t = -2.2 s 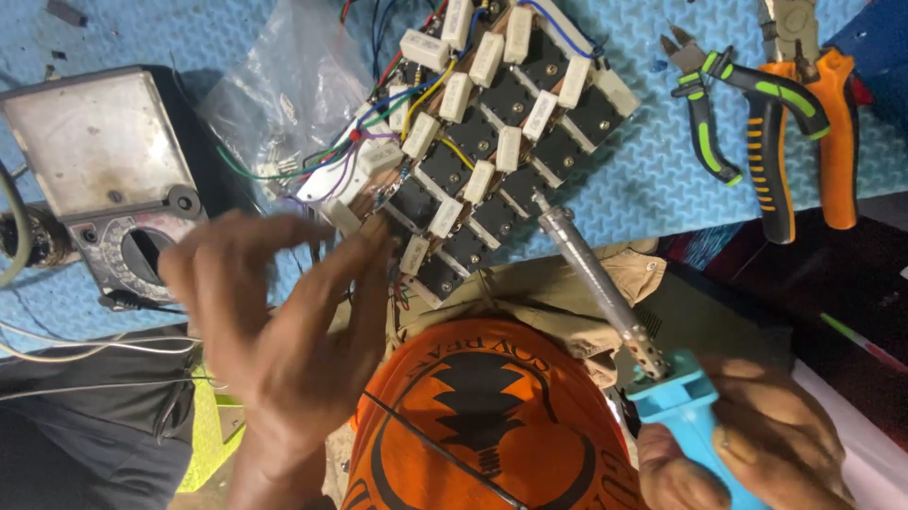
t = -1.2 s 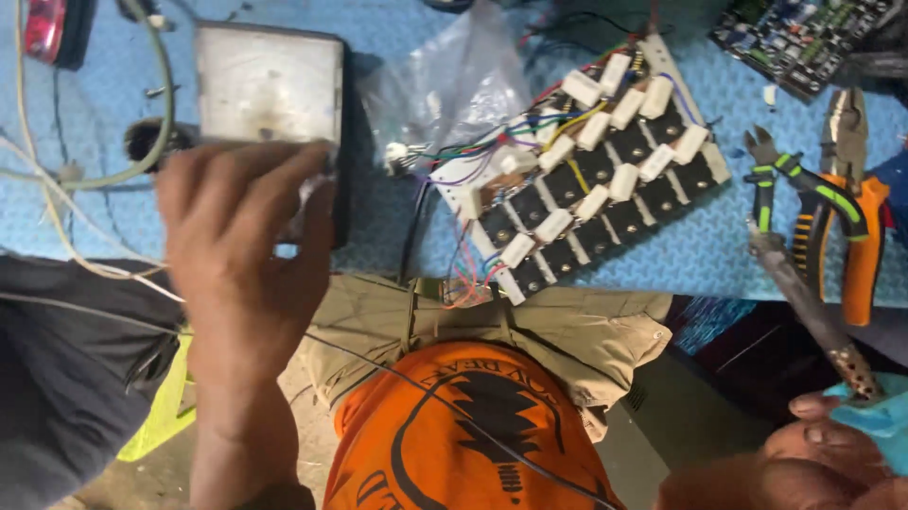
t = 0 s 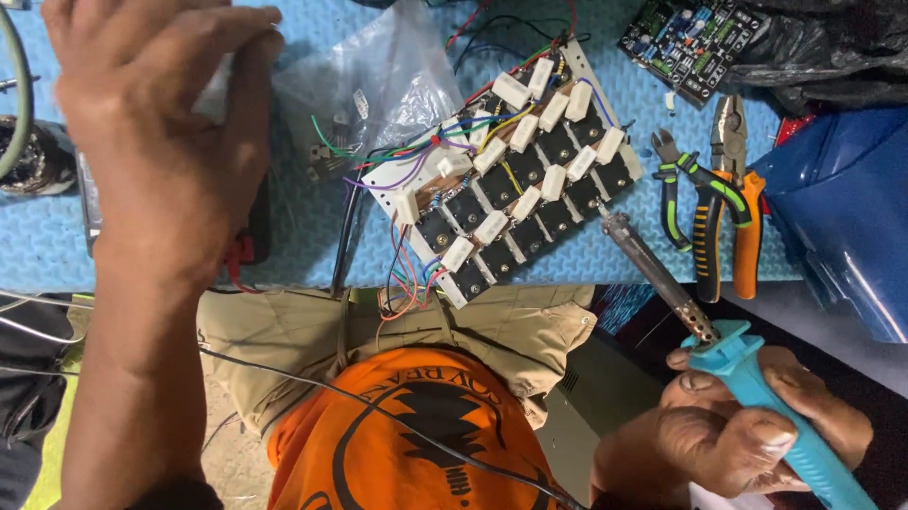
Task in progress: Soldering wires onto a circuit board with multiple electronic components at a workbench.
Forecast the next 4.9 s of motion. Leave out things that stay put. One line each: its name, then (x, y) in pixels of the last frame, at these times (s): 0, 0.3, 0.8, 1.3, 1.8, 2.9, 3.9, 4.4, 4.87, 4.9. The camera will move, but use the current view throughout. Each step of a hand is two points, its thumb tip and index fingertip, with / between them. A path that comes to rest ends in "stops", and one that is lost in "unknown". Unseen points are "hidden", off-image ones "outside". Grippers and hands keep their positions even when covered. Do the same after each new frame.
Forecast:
blue-handled soldering iron: (721, 347) (691, 337) (665, 304) (653, 297) (652, 301) (620, 264) (616, 265) (613, 267) stops
short piece of solder wire: hidden hidden (358, 89) hidden hidden (443, 183) (446, 184) (445, 185) hidden hidden
left hand: (256, 26)/(272, 41) outside/(272, 17) (330, 100)/(330, 104) (308, 124)/(316, 107) (395, 186)/(386, 179) (414, 199)/(421, 188) (419, 199)/(426, 183) (419, 196)/(431, 181) (430, 186)/(432, 178) (427, 192)/(431, 180)
right hand: (777, 417)/(782, 388) (732, 356)/(694, 349) (724, 351)/(745, 325) (714, 339)/(719, 317) (738, 353)/(714, 329) (696, 307)/(680, 262) (675, 304)/(684, 267) (669, 312)/(679, 273) (654, 321)/(668, 278) (654, 320)/(669, 277)

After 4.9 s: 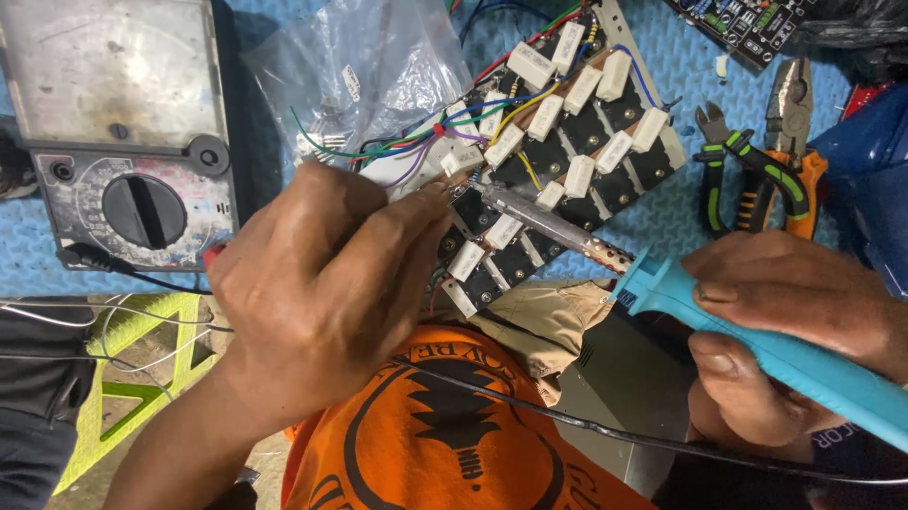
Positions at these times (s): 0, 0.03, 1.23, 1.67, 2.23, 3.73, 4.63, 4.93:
blue-handled soldering iron: (645, 282) (646, 282) (648, 282) (779, 331) (581, 418) (352, 157) (469, 107) (476, 109)
green and black side cutters: (735, 162) (735, 162) (735, 162) (735, 162) (735, 162) (735, 162) (774, 178) (800, 206)
short piece of solder wire: hidden hidden (442, 242) (440, 244) (415, 508) (423, 297) (443, 259) (451, 259)
left hand: (436, 192)/(437, 185) (432, 198)/(436, 186) (448, 219)/(441, 204) (441, 223)/(435, 210) (444, 482)/(450, 423) (442, 230)/(439, 216) (445, 199)/(394, 174) (441, 197)/(401, 173)
right hand: (694, 339)/(714, 292) (693, 338)/(715, 291) (697, 337)/(716, 298) (824, 428)/(810, 355) (545, 451)/outside (781, 212)/(834, 188) (776, 218)/(845, 146) (820, 245)/(848, 169)

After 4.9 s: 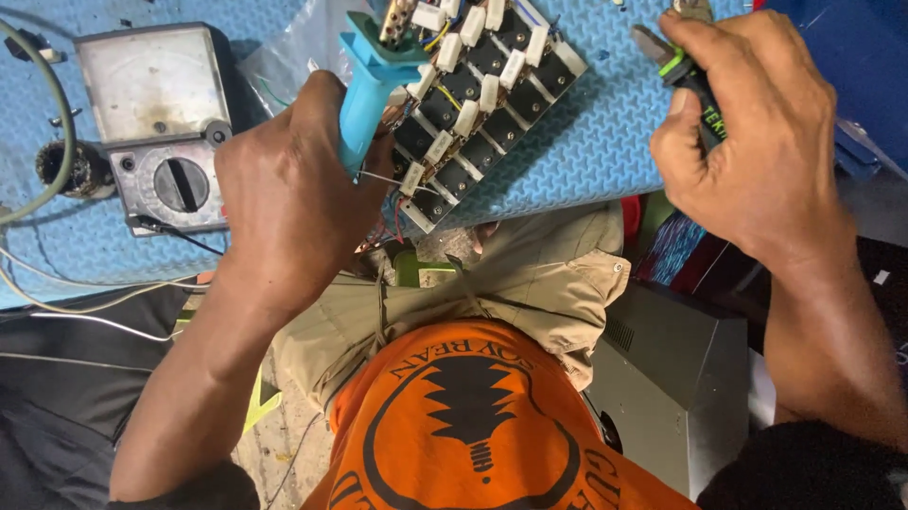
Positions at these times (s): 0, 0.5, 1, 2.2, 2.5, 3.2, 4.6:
blue-handled soldering iron: (383, 54) (342, 51) (320, 62) (209, 95) (223, 91) (192, 108) (207, 122)
green and black side cutters: (692, 82) (511, 120) (472, 31) (463, 120) (447, 114) (425, 111) hidden
short piece of solder wire: (397, 183) (380, 186) (354, 178) (283, 207) (297, 197) (279, 207) (285, 218)
left hand: (380, 133)/(338, 112) (376, 131)/(347, 115) (372, 138)/(329, 115) (295, 195)/(276, 166) (321, 183)/(286, 170) (305, 178)/(271, 174) (309, 177)/(270, 185)
right hand: (683, 92)/(675, 20) (535, 134)/(491, 60) (448, 60)/(422, 72) (439, 51)/(416, 72) (431, 52)/(398, 56) (404, 57)/(395, 60) (390, 65)/(394, 66)

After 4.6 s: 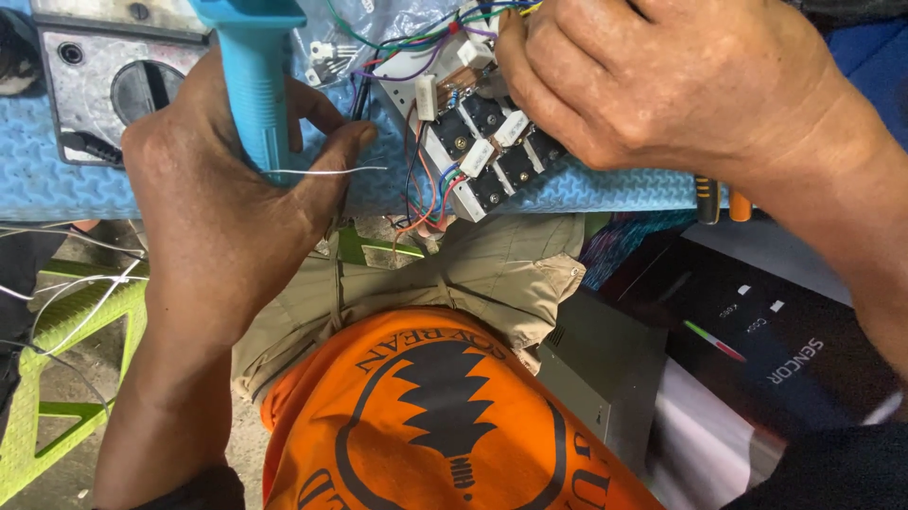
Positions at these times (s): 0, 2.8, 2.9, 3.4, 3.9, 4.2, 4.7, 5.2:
blue-handled soldering iron: (250, 20) outside outside (527, 330) (570, 329) (585, 311) (717, 207) (687, 157)
short piece of solder wire: (326, 171) hidden hidden hidden (514, 388) (533, 361) (508, 329) (380, 299)
left hand: (363, 126)/(319, 126) (110, 343)/(133, 371) (203, 363)/(213, 401) (506, 397)/(492, 359) (537, 383)/(527, 337) (548, 365)/(525, 331) (521, 311)/(493, 319) (379, 233)/(370, 225)
right hand: (534, 15)/(530, 18) (759, 479)/(760, 501) (732, 462)/(721, 480) (506, 394)/(511, 415) (518, 377)/(557, 352) (546, 355)/(572, 341) (623, 214)/(688, 219) (621, 186)/(638, 173)

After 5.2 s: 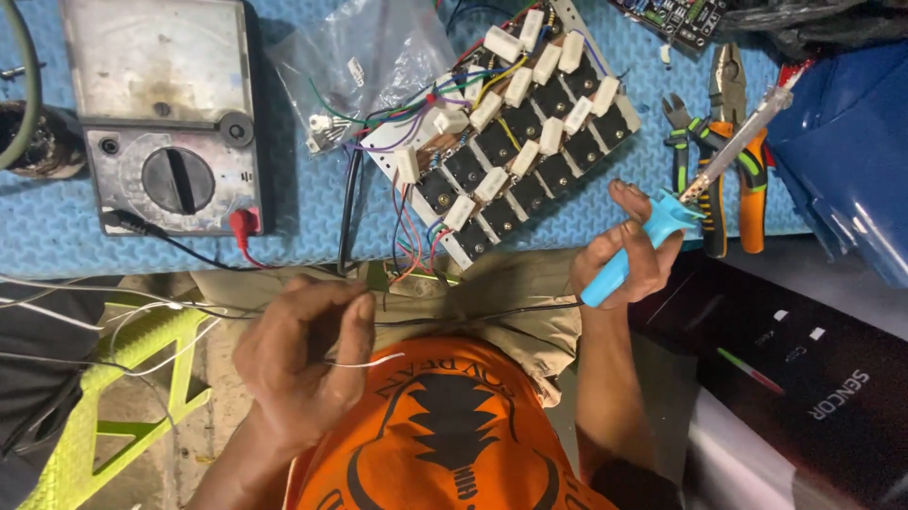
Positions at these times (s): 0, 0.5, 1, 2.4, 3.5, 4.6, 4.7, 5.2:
blue-handled soldering iron: (672, 213) (662, 217) (648, 225) (632, 233) (664, 222) (645, 236) (647, 234) (653, 225)
short piece of solder wire: (366, 363) (360, 327) (417, 300) (377, 256) (311, 155) (353, 222) (355, 222) (363, 214)
left hand: (366, 300)/(357, 294) (367, 277)/(358, 267) (427, 252)/(430, 194) (419, 200)/(419, 177) (375, 144)/(366, 137) (421, 181)/(404, 153) (422, 181)/(406, 154) (424, 181)/(417, 145)
right hand: (609, 240)/(625, 227) (601, 242)/(633, 232) (621, 238)/(659, 224) (652, 246)/(593, 206) (612, 241)/(635, 238) (636, 254)/(614, 207) (625, 251)/(615, 217) (594, 241)/(637, 243)

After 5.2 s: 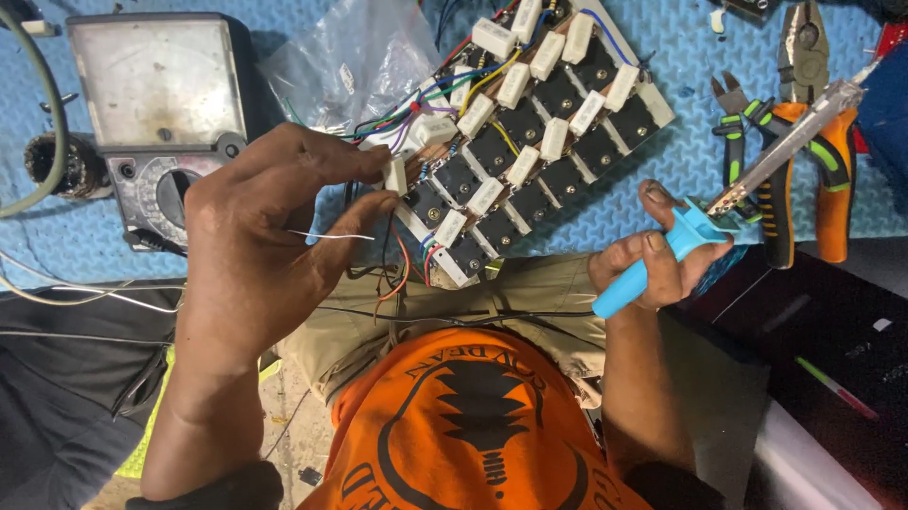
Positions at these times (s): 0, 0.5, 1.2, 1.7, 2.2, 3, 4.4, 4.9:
blue-handled soldering iron: (701, 224) (688, 222) (693, 228) (689, 229) (752, 264) (752, 309) (667, 263) (603, 227)
short piece of solder wire: (331, 235) (322, 224) (341, 214) (348, 206) (350, 202) (358, 194) (356, 193) (368, 199)
left hand: (398, 196)/(387, 158) (397, 192)/(375, 155) (407, 200)/(398, 169) (403, 194)/(402, 165) (409, 196)/(407, 164) (419, 183)/(406, 158) (397, 182)/(395, 172) (418, 194)/(404, 176)
right hand: (630, 240)/(677, 246) (716, 238)/(640, 190) (632, 269)/(642, 241) (692, 263)/(643, 223) (711, 302)/(704, 247) (798, 415)/(797, 347) (741, 319)/(719, 247) (675, 279)/(653, 218)

